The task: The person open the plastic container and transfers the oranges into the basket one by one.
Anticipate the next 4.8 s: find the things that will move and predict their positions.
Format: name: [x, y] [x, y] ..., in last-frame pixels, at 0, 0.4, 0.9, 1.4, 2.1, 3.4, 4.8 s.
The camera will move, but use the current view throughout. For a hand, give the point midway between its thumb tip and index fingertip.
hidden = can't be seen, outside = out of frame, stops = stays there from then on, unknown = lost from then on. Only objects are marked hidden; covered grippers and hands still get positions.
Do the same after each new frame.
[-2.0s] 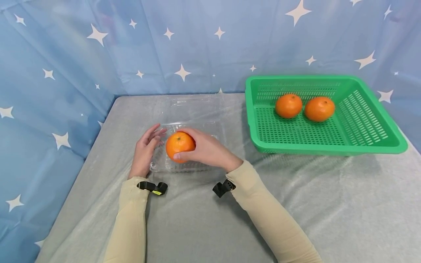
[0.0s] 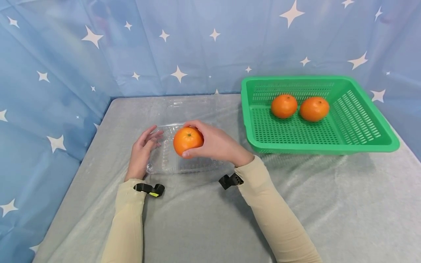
orange: [188, 142] [191, 141] [194, 131] [200, 127] [208, 123] [235, 110] [246, 112]
right hand: [187, 141] [191, 138] [196, 127] [203, 123] [210, 118] [238, 103] [250, 107]

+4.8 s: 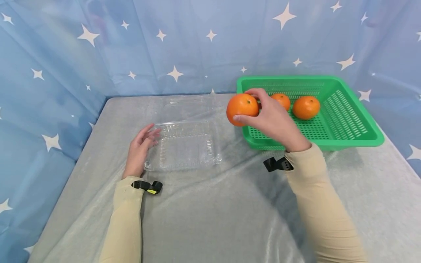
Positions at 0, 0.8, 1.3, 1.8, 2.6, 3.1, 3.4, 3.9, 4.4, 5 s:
orange: [243, 110] [261, 107] [263, 109] [266, 111] [266, 107] [267, 110] [265, 109] stops
right hand: [246, 104] [261, 105] [264, 108] [267, 111] [267, 107] [266, 110] [266, 110] [267, 110] [266, 110] [266, 113]

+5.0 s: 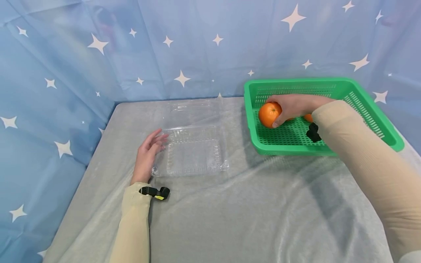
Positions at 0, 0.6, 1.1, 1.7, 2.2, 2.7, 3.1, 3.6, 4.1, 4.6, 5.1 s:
orange: [271, 115] [271, 119] [269, 121] [268, 125] [269, 124] [266, 124] [265, 125] [265, 125] [266, 126] stops
right hand: [275, 117] [276, 120] [274, 121] [274, 124] [273, 124] [271, 123] [270, 123] [270, 124] [270, 124] [272, 125] [276, 121]

